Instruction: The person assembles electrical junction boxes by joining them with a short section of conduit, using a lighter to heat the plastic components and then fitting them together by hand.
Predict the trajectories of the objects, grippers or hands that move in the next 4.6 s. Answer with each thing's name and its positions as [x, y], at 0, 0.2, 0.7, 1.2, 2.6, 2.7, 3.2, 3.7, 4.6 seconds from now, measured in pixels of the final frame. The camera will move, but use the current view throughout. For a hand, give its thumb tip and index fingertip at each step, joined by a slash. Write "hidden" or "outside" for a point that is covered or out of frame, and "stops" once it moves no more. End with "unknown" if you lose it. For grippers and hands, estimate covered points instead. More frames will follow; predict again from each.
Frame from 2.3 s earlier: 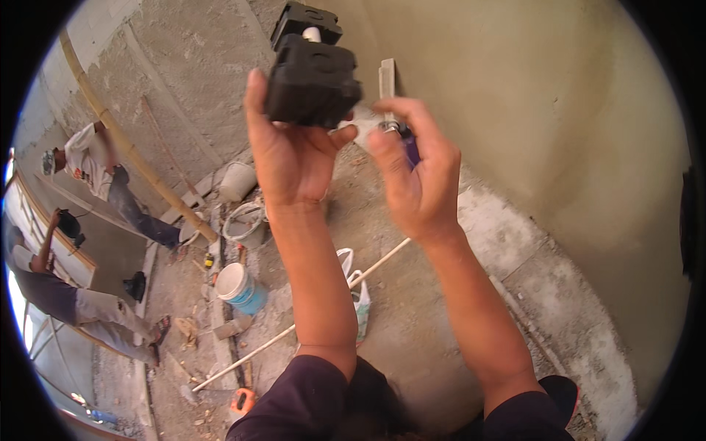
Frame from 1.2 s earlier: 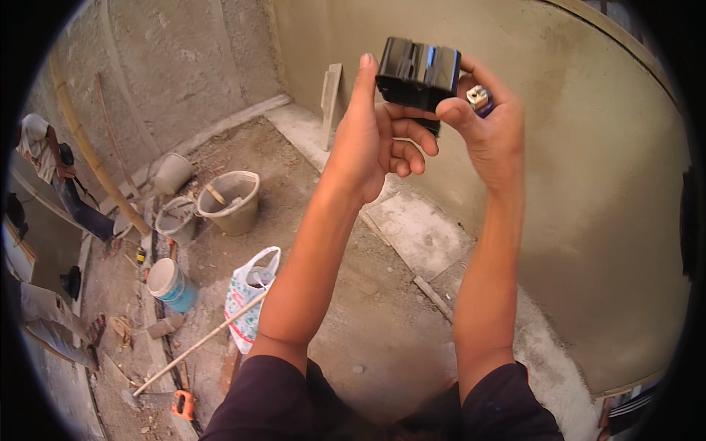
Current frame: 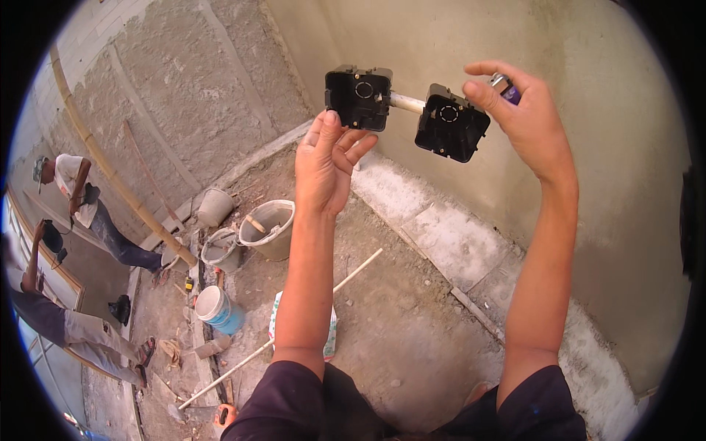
two black junction boxes joined by a short white pipe: [406, 104] [387, 100] [374, 85] [360, 114] [293, 197] [298, 196] [304, 196] [307, 197] [326, 185]
purple lighter: [506, 89] [497, 85] [420, 107] [372, 179] [315, 218] [318, 225] [322, 221] [325, 218] [386, 210]
left hand: [328, 113]/[347, 110] [321, 109]/[320, 92] [342, 137]/[303, 86] [319, 161]/[298, 132] [280, 220]/[267, 199] [280, 218]/[278, 204] [291, 211]/[285, 198] [291, 209]/[290, 200] [319, 202]/[298, 184]
right hand: [461, 82]/[472, 81] [456, 75]/[466, 91] [368, 122]/[388, 86] [327, 181]/[360, 128] [325, 220]/[320, 243] [327, 218]/[322, 240] [335, 215]/[328, 237] [335, 208]/[332, 236] [376, 193]/[369, 197]

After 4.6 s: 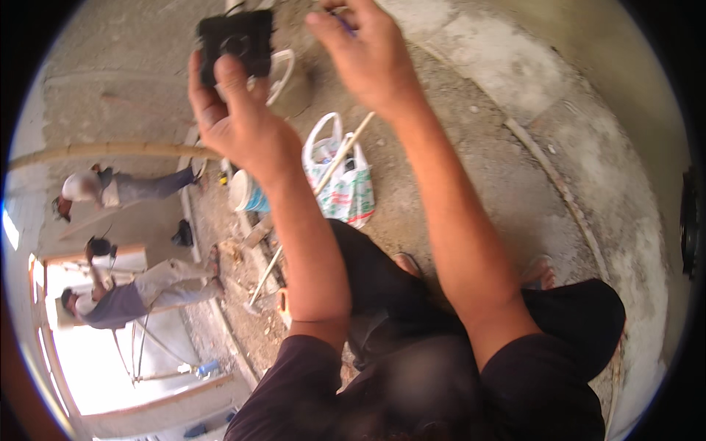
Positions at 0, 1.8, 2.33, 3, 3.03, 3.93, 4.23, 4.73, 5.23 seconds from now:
two black junction boxes joined by a short white pipe: [235, 31] [277, 17] [268, 13] [235, 0] outside outside [210, 4] [196, 11] outside
purple lighter: [344, 21] [225, 423] [256, 430] [367, 24] [375, 22] [289, 42] [290, 38] [277, 36] [272, 38]
left hand: [223, 60]/[205, 52] [268, 68]/[252, 64] [266, 60]/[251, 55] [225, 55]/[215, 47] [218, 49]/[209, 42] [170, 50]/[176, 30] [168, 50]/[167, 34] [150, 63]/[164, 42] [149, 61]/[163, 39]
right hand: [308, 3]/[309, 13] [234, 431]/[193, 375] [257, 432]/[225, 403] outside/[341, 26] outside/[347, 28] [304, 20]/[313, 63] [309, 18]/[323, 56] outside/[310, 59] [282, 15]/[311, 69]

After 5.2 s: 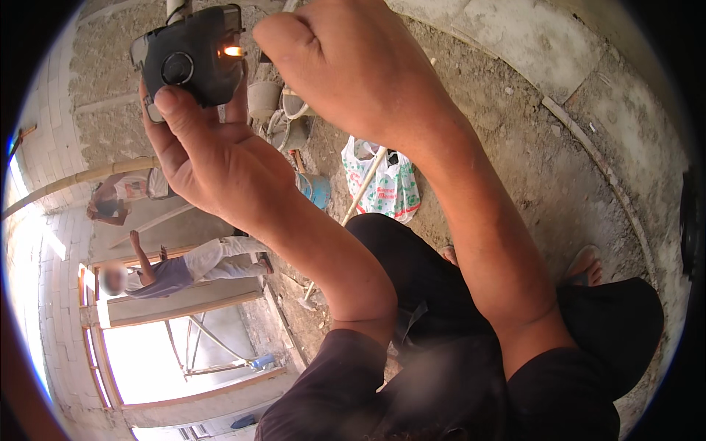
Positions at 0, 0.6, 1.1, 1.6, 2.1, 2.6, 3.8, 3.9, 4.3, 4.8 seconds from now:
two black junction boxes joined by a short white pipe: [185, 35] [175, 32] [169, 33] [173, 27] [175, 28] [178, 26] [167, 30] stops
left hand: [158, 99]/[170, 74] [147, 108]/[160, 80] [145, 111]/[155, 80] [146, 108]/[156, 80] [148, 110]/[161, 80] [152, 104]/[162, 79] [141, 116]/[159, 87] [141, 118]/[154, 89] [137, 122]/[147, 88] [139, 119]/[147, 88]

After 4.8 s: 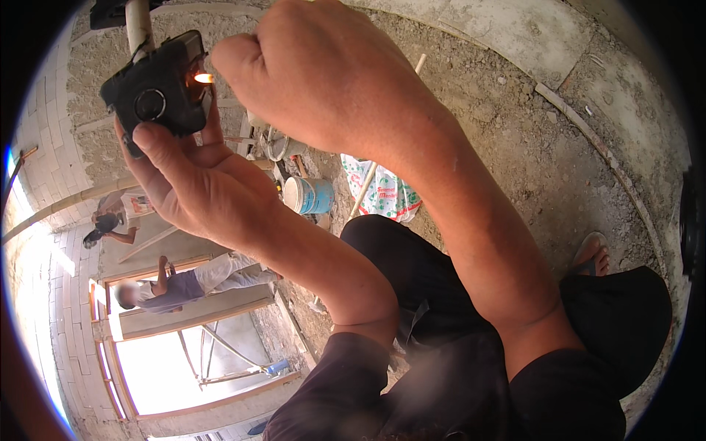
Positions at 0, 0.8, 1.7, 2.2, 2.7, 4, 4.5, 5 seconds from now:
left hand: [132, 141]/[139, 110] [134, 142]/[138, 110] [130, 150]/[138, 106] [140, 147]/[153, 101] [142, 139]/[154, 101] [140, 133]/[151, 105] [138, 133]/[145, 105] [140, 133]/[138, 104]

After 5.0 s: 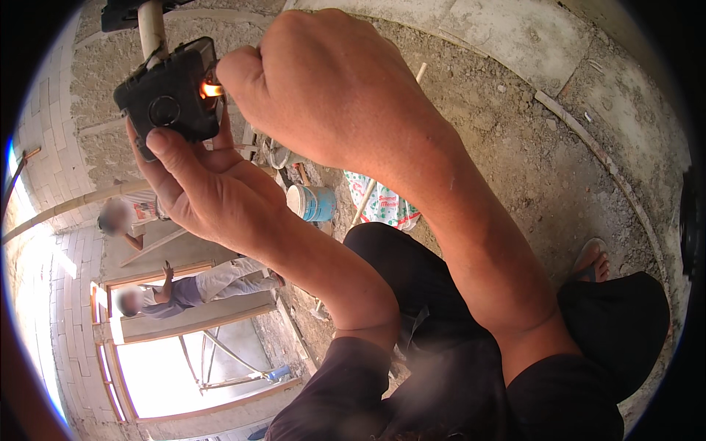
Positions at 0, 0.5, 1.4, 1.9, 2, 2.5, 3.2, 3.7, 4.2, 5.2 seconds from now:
two black junction boxes joined by a short white pipe: [158, 58] [157, 57] [162, 53] [163, 52] [163, 50] [157, 55] [169, 50] [187, 197] [280, 304] [342, 396]
purple lighter: hidden hidden hidden hidden hidden hidden hidden [448, 2] [443, 103] hidden
long white conduit pipe: [362, 207] [362, 207] [362, 207] [362, 207] [362, 207] [362, 207] [362, 207] [362, 207] [362, 207] [286, 291]
left hand: [146, 145]/[144, 114] [145, 145]/[142, 112] [147, 142]/[138, 110] [143, 138]/[152, 107] [144, 138]/[150, 107] [142, 147]/[153, 108] [155, 137]/[166, 96] [196, 245]/[193, 222] [293, 325]/[294, 316] [355, 403]/[359, 398]
right hand: [246, 68]/[290, 96] [248, 64]/[290, 90] [258, 63]/[295, 92] [250, 64]/[292, 94] [252, 68]/[294, 96] [253, 67]/[295, 98] [266, 63]/[307, 96] [413, 8]/[430, 26] [431, 112]/[439, 113] [342, 190]/[340, 196]

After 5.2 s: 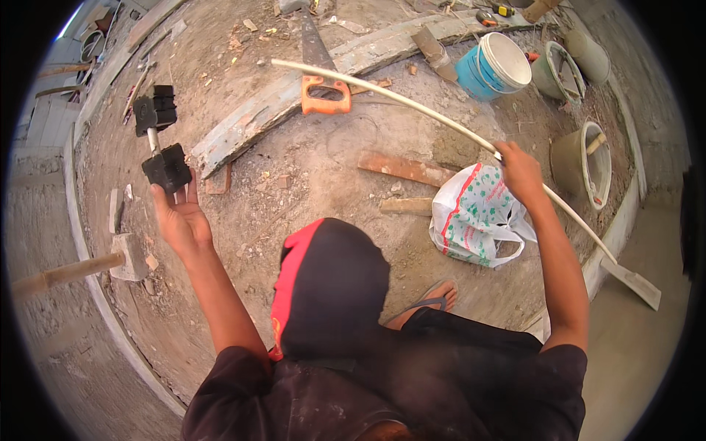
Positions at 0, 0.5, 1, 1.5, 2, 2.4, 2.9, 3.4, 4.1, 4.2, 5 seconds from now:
two black junction boxes joined by a short white pipe: [154, 140] [207, 138] [222, 123] [202, 91] [219, 86] [224, 77] [224, 81] [229, 79] [243, 89] [242, 89] [224, 88]
purple lighter: hidden hidden [401, 105] [357, 173] [368, 185] [374, 179] [381, 160] [377, 165] [392, 163] [392, 162] hidden
long white conduit pipe: [469, 133] [435, 110] [420, 101] [399, 160] [419, 173] [423, 188] [429, 178] [439, 182] [439, 185] [438, 185] [427, 171]
left hand: [155, 184]/[163, 169] [198, 178]/[209, 167] [207, 166]/[216, 154] [182, 145]/[184, 127] [195, 146]/[192, 128] [200, 141]/[192, 120] [192, 148]/[185, 126] [203, 146]/[190, 125] [217, 148]/[201, 125] [216, 149]/[200, 125] [202, 141]/[187, 130]
right hand: [505, 162]/[499, 149] [424, 121]/[414, 100] [403, 106]/[375, 80] [366, 164]/[312, 139] [377, 171]/[323, 147] [369, 181]/[336, 137] [362, 173]/[343, 154] [364, 171]/[371, 156] [371, 177]/[377, 163] [371, 181]/[375, 168] [370, 167]/[384, 153]

